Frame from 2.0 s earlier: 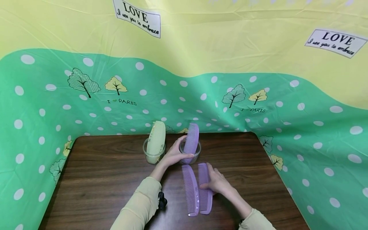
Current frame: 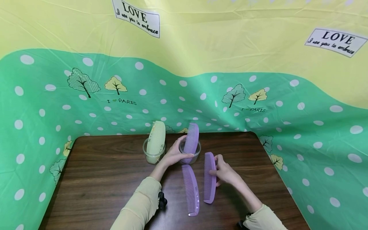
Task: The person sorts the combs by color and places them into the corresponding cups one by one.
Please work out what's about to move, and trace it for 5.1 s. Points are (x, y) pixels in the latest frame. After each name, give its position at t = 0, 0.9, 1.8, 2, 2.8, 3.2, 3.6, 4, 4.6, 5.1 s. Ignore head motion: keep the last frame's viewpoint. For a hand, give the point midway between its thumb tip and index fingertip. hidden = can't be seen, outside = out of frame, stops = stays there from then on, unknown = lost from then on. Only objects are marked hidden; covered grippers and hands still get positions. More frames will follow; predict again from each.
purple comb: (210, 178) (210, 167) (212, 152) (211, 149) (209, 141) (208, 138) (207, 134) (204, 132) (201, 133) (197, 137)
right hand: (218, 168) (219, 158) (223, 147) (222, 145) (220, 136) (220, 133) (219, 130) (216, 128) (212, 129) (208, 130)

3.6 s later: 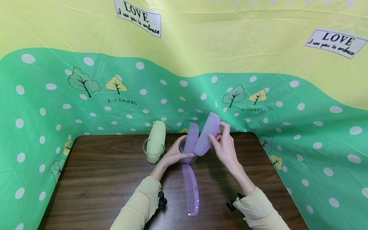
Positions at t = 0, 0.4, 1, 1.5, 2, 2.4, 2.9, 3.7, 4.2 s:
purple comb: (208, 134) (204, 132) (201, 133) (197, 137) (195, 139) (194, 141) stops
right hand: (220, 130) (216, 128) (212, 129) (208, 131) (205, 133) (204, 135) (203, 138) stops

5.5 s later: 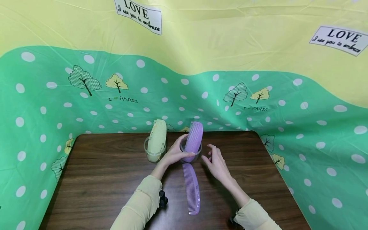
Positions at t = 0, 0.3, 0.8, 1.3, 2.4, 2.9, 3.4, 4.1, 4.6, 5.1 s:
right hand: (211, 151) (209, 156) (206, 164) (203, 169) (196, 175) (195, 178) (194, 178) (194, 178) stops

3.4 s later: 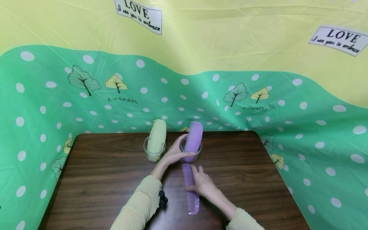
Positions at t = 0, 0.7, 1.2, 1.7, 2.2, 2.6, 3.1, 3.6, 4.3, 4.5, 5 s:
purple comb: (191, 188) (190, 189) (190, 189) (192, 191) (192, 192) (193, 193) (193, 187) (192, 177) (192, 164) (193, 161) (192, 152)
right hand: (194, 178) (194, 179) (195, 180) (196, 181) (194, 182) (195, 184) (196, 178) (196, 169) (199, 158) (200, 155) (200, 146)

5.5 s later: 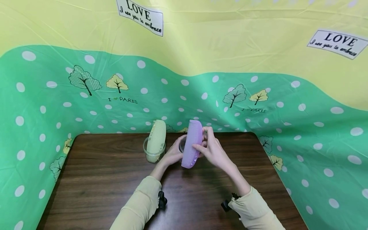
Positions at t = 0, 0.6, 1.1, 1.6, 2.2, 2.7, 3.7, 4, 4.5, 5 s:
purple comb: (193, 144) (195, 137) (198, 131) (199, 132) (197, 135) (195, 138) (194, 141) stops
right hand: (202, 140) (204, 132) (209, 128) (210, 127) (208, 130) (207, 133) (205, 137) stops

